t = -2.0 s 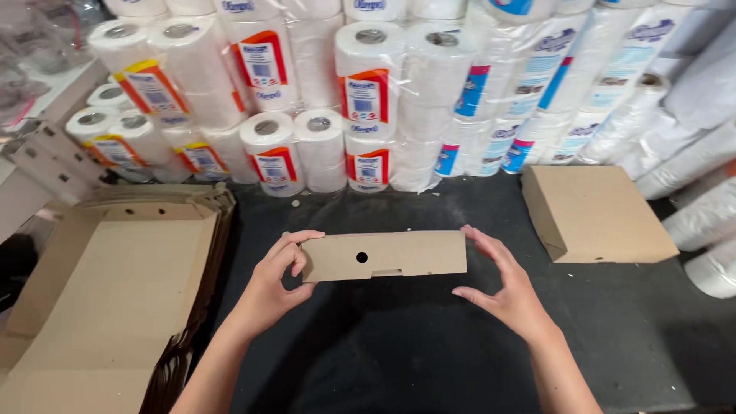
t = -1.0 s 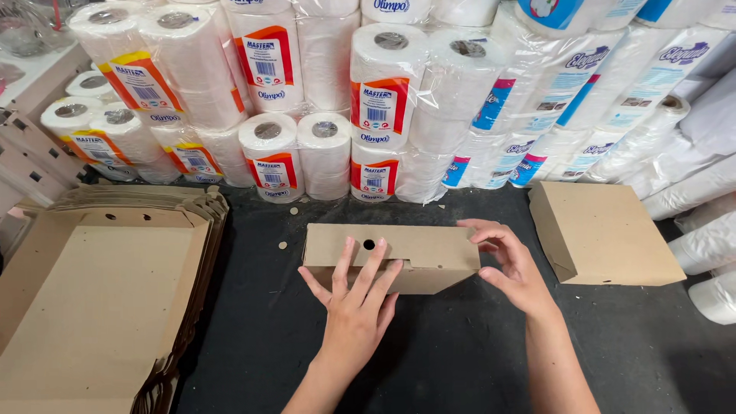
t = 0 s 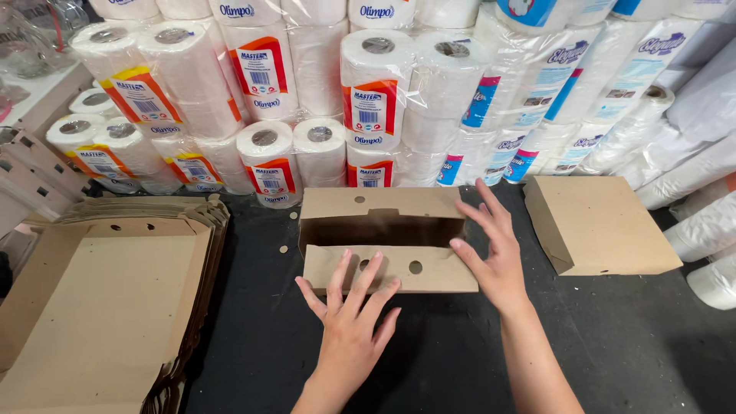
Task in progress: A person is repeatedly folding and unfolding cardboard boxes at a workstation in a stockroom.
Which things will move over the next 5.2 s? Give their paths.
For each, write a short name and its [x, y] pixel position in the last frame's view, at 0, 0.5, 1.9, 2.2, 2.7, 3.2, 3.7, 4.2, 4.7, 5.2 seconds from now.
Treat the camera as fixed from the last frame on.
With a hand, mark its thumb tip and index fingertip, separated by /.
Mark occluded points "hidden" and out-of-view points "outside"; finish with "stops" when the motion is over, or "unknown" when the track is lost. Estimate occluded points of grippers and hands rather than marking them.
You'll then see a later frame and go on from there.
brown cardboard box: [388, 239] [382, 237] [384, 240] [383, 244] [386, 243] [383, 266] [451, 227] [407, 260] [402, 261] [400, 261]
left hand: [393, 300]/[394, 282] [334, 303]/[316, 257] [326, 294]/[319, 257] [326, 279]/[335, 264] [300, 271]/[302, 258] [341, 345]/[343, 315] [366, 323]/[370, 300] [397, 321]/[392, 314] [385, 313]/[377, 321] [383, 314]/[378, 322]
right hand: [452, 240]/[450, 211] [457, 263]/[460, 268] [478, 281]/[481, 263] [462, 266]/[490, 264] [481, 278]/[502, 273] [433, 210]/[432, 201] [562, 217]/[532, 199] [495, 283]/[472, 270] [404, 339]/[397, 327] [400, 324]/[397, 320]

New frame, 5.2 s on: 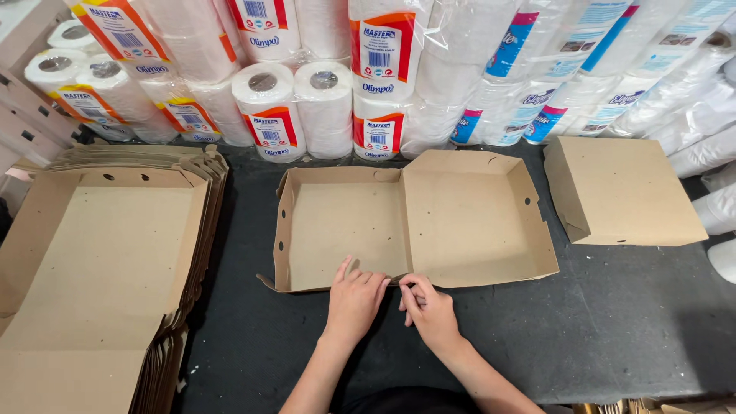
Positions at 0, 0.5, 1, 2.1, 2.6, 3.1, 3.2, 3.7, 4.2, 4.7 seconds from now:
brown cardboard box: [407, 224] [407, 222] [409, 224] [349, 227] [348, 229] [347, 230] [348, 231] [380, 221] [419, 190] [334, 192]
left hand: [386, 278]/[380, 285] [385, 275]/[379, 282] [358, 281]/[354, 283] [396, 285]/[394, 277] [394, 279]/[392, 277] [404, 174]/[401, 179] [413, 152]/[404, 164] [430, 111]/[427, 153] [336, 78]/[374, 78] [180, 314]/[221, 227]
right hand: [403, 289]/[401, 285] [403, 289]/[392, 287] [480, 300]/[489, 277] [481, 290]/[479, 282] [475, 287]/[468, 286] [514, 286]/[499, 285] [519, 285]/[501, 286] [539, 294]/[524, 285] [430, 298]/[423, 293] [370, 336]/[388, 326]

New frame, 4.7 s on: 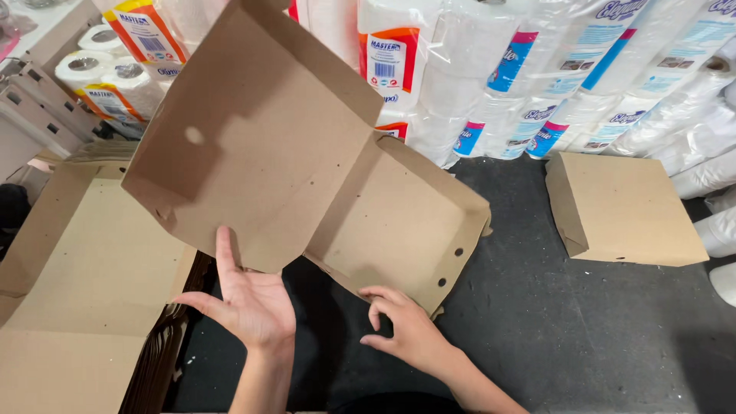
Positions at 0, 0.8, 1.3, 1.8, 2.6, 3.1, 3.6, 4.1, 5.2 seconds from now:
brown cardboard box: [336, 193] [365, 214] [365, 212] [367, 219] [390, 230] [384, 236] [391, 239] [316, 277] outside
left hand: [182, 299]/[226, 221] [370, 276]/[360, 270] [373, 263]/[373, 267] [361, 281]/[369, 281] [261, 284]/[271, 275] [228, 283]/[237, 276] [246, 269]/[250, 251] outside/[123, 387] outside
right hand: [365, 339]/[383, 329] [446, 282]/[454, 288] [450, 283]/[450, 289] [473, 285]/[473, 293] [364, 292]/[366, 298] [350, 343]/[349, 335] [495, 302]/[496, 302] [516, 274]/[520, 259] [85, 337]/[78, 298]

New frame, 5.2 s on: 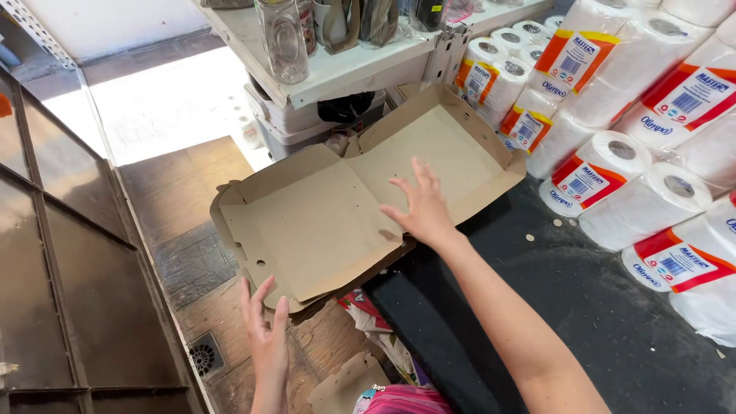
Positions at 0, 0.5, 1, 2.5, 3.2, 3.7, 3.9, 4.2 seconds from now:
brown cardboard box: [368, 198] [362, 200] [549, 199] stops
brown cardboard box: outside outside outside outside outside [652, 340] [651, 339] [662, 338]
left hand: [283, 298]/[274, 280] [279, 306]/[273, 285] [404, 290]/[402, 257] outside outside [612, 317]/[655, 309] [644, 342]/[688, 346] [673, 361]/[689, 354]
right hand: [386, 205]/[395, 181] [363, 241]/[377, 193] [528, 320]/[542, 267] outside outside outside outside outside

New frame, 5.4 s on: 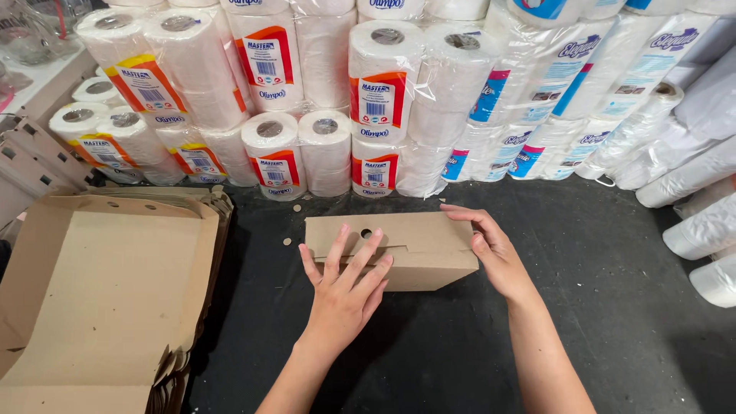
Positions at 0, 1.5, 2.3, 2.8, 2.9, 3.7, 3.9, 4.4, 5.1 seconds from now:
brown cardboard box: [391, 250] [397, 231] [400, 232] [398, 254] [399, 256] [459, 240] [449, 257] [441, 261] [440, 262]
left hand: [383, 274]/[392, 262] [363, 295]/[355, 256] [319, 263]/[318, 278] [340, 305]/[333, 312] [351, 327]/[336, 329] [454, 383]/[450, 337] [431, 373]/[433, 320] [419, 361]/[415, 318] [416, 355]/[416, 316]
right hand: [476, 235]/[449, 219] [477, 253]/[475, 245] [506, 245]/[512, 235] [492, 237]/[491, 218] [472, 228]/[477, 212] [570, 254]/[545, 237] [543, 287]/[526, 271] [469, 331]/[459, 328] [443, 321]/[432, 320]

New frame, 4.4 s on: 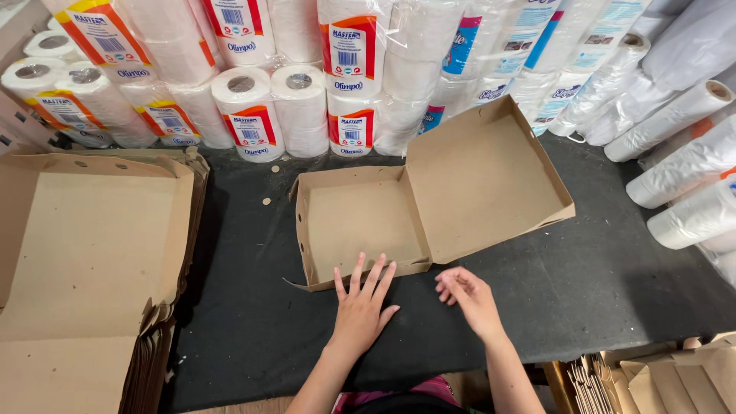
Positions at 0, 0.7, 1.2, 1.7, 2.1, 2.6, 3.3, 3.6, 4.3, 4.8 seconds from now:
brown cardboard box: [419, 213] [418, 214] [423, 216] [390, 224] [336, 223] [342, 223] [343, 221] [340, 224] [404, 194] [388, 167]
left hand: [399, 306]/[394, 265] [396, 301]/[395, 264] [387, 289]/[394, 264] [318, 274]/[320, 273] [344, 294]/[346, 273] [390, 273]/[393, 267] [392, 262]/[396, 263] [400, 186]/[399, 181] [414, 97]/[413, 113] [283, 134]/[305, 118]
right hand: [445, 275]/[436, 274] [421, 269]/[411, 269] [444, 277]/[438, 264] [460, 285]/[463, 271] [416, 279]/[412, 279] [478, 265]/[465, 272] [492, 265]/[478, 271] [504, 267]/[482, 275] [515, 276]/[505, 268] [372, 304]/[362, 292]

